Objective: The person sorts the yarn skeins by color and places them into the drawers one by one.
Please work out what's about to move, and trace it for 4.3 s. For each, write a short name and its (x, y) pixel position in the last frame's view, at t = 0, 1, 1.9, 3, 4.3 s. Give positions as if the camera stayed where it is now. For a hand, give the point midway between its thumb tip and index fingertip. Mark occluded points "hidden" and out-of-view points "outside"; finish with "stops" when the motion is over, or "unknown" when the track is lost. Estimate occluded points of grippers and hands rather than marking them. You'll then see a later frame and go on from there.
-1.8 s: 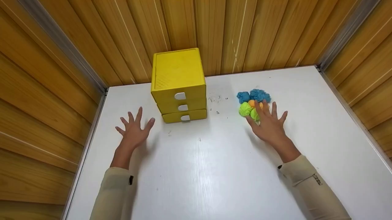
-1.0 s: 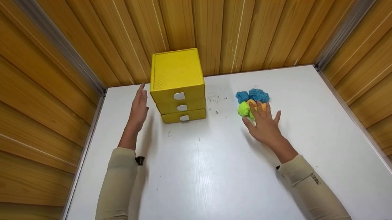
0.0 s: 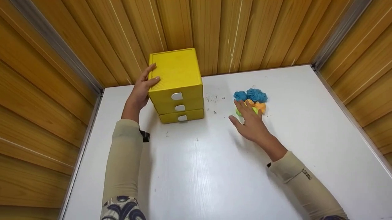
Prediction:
right hand: (235, 110) (213, 109) (190, 102) (183, 98) (183, 97)

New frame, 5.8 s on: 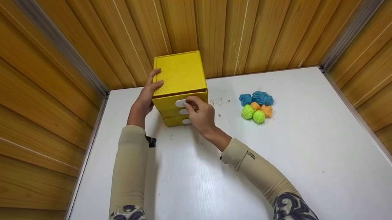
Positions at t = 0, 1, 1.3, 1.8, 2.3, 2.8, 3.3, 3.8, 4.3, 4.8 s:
yellow plastic drawer with white handle: (181, 101) (181, 113) (181, 114) (181, 115) (182, 117) stops
right hand: (188, 104) (190, 121) (190, 122) (190, 125) (190, 128) (192, 133) (194, 133) (207, 132) (232, 124) (244, 123)

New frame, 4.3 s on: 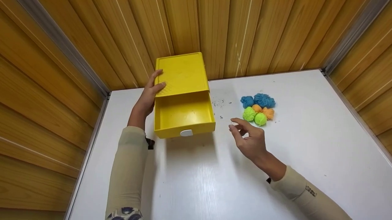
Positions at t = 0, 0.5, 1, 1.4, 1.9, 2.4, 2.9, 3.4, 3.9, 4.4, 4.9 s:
smooth neon green yarn ball: (260, 119) (260, 119) (260, 119) (260, 119) (260, 119) (258, 120) (257, 120) (257, 120) (258, 120) (258, 118) (247, 114)
right hand: (234, 126) (246, 125) (258, 125) (264, 125) (263, 122) (260, 120) (259, 120) (259, 121) (260, 120) (260, 118) (248, 115)

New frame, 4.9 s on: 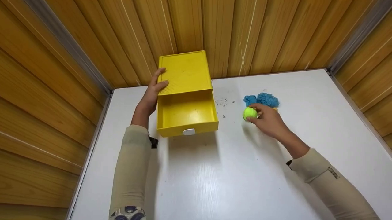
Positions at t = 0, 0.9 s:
smooth neon green yarn ball: (251, 114) (220, 94)
right hand: (251, 114) (219, 96)

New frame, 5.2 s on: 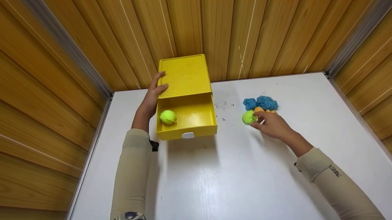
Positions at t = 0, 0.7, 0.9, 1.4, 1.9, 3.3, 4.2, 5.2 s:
loosely wound neon green yarn ball: (249, 117) (249, 117) (249, 116) (248, 118) (247, 118) (247, 120) (247, 120) (242, 105)
right hand: (256, 122) (255, 119) (254, 118) (250, 118) (249, 120) (250, 121) (250, 120) (243, 107)

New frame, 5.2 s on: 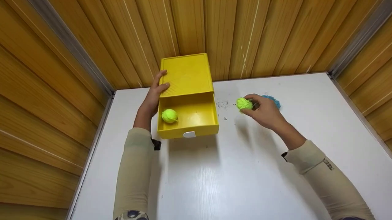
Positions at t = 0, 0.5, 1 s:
loosely wound neon green yarn ball: (244, 105) (237, 102) (225, 100)
right hand: (245, 107) (238, 105) (226, 102)

